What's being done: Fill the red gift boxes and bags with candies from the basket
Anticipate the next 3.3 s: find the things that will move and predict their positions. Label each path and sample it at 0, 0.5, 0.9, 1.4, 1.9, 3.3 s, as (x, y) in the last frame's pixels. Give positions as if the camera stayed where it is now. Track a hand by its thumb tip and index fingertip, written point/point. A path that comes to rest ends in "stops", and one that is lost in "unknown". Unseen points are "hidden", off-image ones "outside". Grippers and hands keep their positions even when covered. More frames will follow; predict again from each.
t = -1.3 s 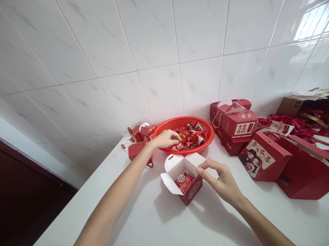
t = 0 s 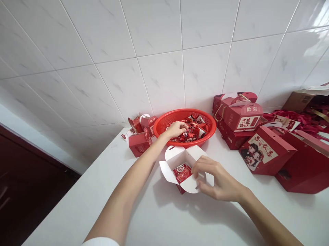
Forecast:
small red gift box with white flaps: (184, 172) (183, 172) (183, 171) (183, 171) (178, 178) (175, 179)
small dark wrapped candy: hidden hidden (182, 142) (187, 172) (187, 172) hidden
left hand: (184, 130)/(188, 130) (178, 130)/(186, 130) (185, 133)/(193, 131) (167, 156)/(171, 153) (164, 177)/(166, 159) (175, 179)/(174, 167)
right hand: (200, 179)/(197, 182) (198, 185)/(198, 189) (196, 184)/(198, 188) (205, 176)/(207, 175) (192, 173)/(192, 161) (175, 184)/(177, 167)

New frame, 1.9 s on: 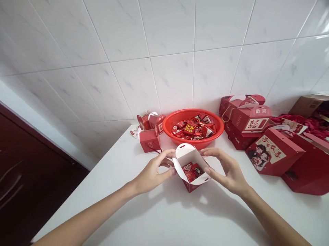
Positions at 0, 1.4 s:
left hand: (177, 169)/(178, 154) (187, 172)/(184, 162)
right hand: (205, 167)/(204, 156) (187, 177)/(188, 161)

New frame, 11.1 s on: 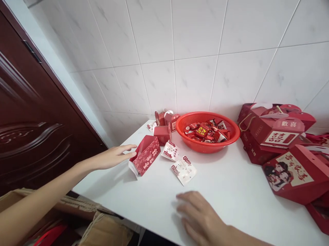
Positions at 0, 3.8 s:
red patterned gift bag: (145, 156) (144, 145)
left hand: (137, 152)/(139, 146) (169, 167)/(177, 170)

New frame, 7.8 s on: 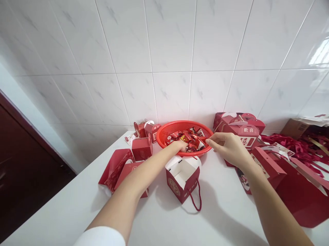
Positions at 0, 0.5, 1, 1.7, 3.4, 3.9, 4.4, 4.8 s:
red and white candy packet: hidden hidden (187, 137) (191, 133) (199, 129) stops
left hand: (183, 157)/(189, 150) (186, 152)/(187, 151) (188, 145)/(187, 143) (193, 138)/(191, 137) (191, 139)/(193, 136) (191, 155)/(193, 151) (191, 155)/(190, 154) (193, 153)/(194, 151)
right hand: (206, 140)/(208, 145) (197, 133)/(196, 133) (187, 138)/(188, 137) (191, 132)/(193, 134) (193, 131)/(197, 129) stops

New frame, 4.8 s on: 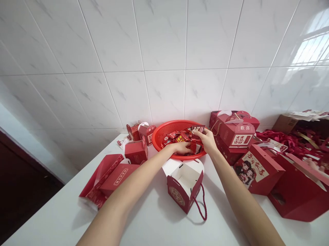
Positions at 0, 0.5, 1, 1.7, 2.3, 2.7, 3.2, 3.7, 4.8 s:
left hand: (191, 154)/(192, 152) (182, 136)/(182, 135) (190, 157)/(195, 158) (186, 160)/(190, 158) (186, 161)/(187, 157) (188, 161)/(188, 157) (188, 156)/(186, 155) (193, 137)/(195, 138) (176, 130)/(178, 131)
right hand: (193, 131)/(194, 130) (195, 128)/(197, 129) (197, 129)/(198, 129) (192, 133)/(194, 134) (193, 134)/(195, 136) (193, 135)/(194, 137) (192, 129)/(193, 130) (197, 125)/(197, 126) (195, 126)/(196, 126)

